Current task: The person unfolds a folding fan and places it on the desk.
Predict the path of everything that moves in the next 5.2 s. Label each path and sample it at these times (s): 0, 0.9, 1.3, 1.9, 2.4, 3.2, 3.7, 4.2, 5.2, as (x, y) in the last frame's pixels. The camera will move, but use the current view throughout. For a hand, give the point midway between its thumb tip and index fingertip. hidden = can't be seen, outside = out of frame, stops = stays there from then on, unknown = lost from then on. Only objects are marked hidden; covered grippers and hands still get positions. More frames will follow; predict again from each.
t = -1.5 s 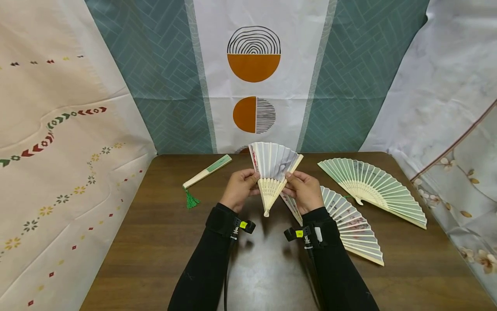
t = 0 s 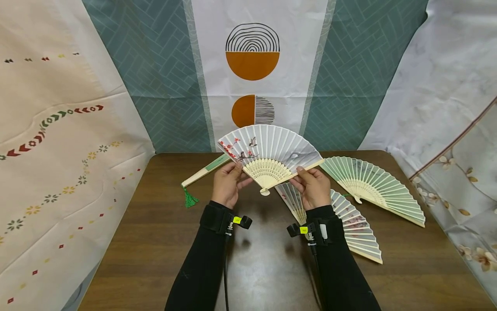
white folding fan with red blossoms: (268, 155) (266, 147) (266, 142) (265, 139) (258, 182) (251, 249) (257, 245) (258, 246) (257, 250)
left hand: (242, 162) (235, 160) (232, 160) (231, 159) (222, 185) (212, 238) (215, 235) (215, 237) (212, 165)
right hand: (297, 167) (300, 167) (301, 165) (303, 166) (292, 214) (285, 290) (292, 287) (294, 294) (279, 190)

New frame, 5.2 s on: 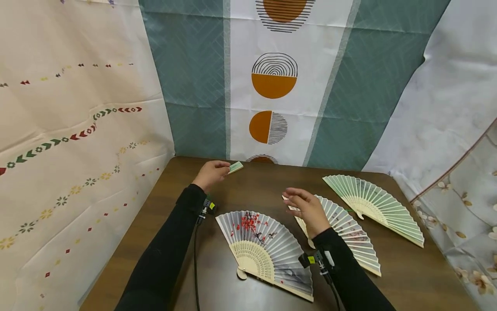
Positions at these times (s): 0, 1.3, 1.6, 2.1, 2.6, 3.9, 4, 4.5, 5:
green folding fan with tassel: (230, 169) (224, 178) (224, 179) (262, 174) (277, 186) (279, 178) (279, 176) (276, 167) (275, 164)
left hand: (225, 167) (214, 183) (216, 185) (253, 187) (273, 195) (269, 190) (267, 188) (257, 181) (253, 179)
right hand: (286, 194) (264, 193) (264, 194) (271, 183) (279, 185) (285, 187) (287, 186) (294, 184) (295, 183)

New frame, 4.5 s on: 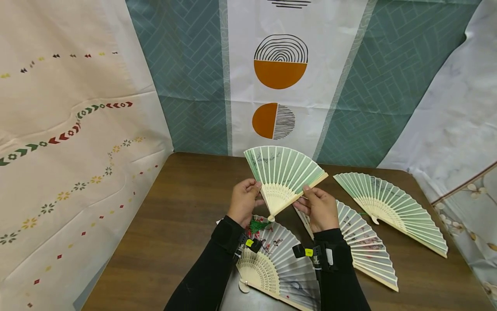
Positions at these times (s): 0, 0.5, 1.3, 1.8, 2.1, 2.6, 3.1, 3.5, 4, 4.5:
green folding fan with tassel: (281, 177) (280, 173) (278, 163) (277, 158) (276, 157) (276, 158) (224, 168) (207, 179) (204, 182) (205, 183)
left hand: (260, 185) (256, 182) (248, 179) (246, 178) (244, 179) (242, 181) (194, 194) (179, 197) (173, 208) (172, 211)
right hand: (301, 189) (303, 188) (313, 188) (312, 184) (313, 184) (312, 187) (259, 176) (240, 179) (234, 179) (235, 178)

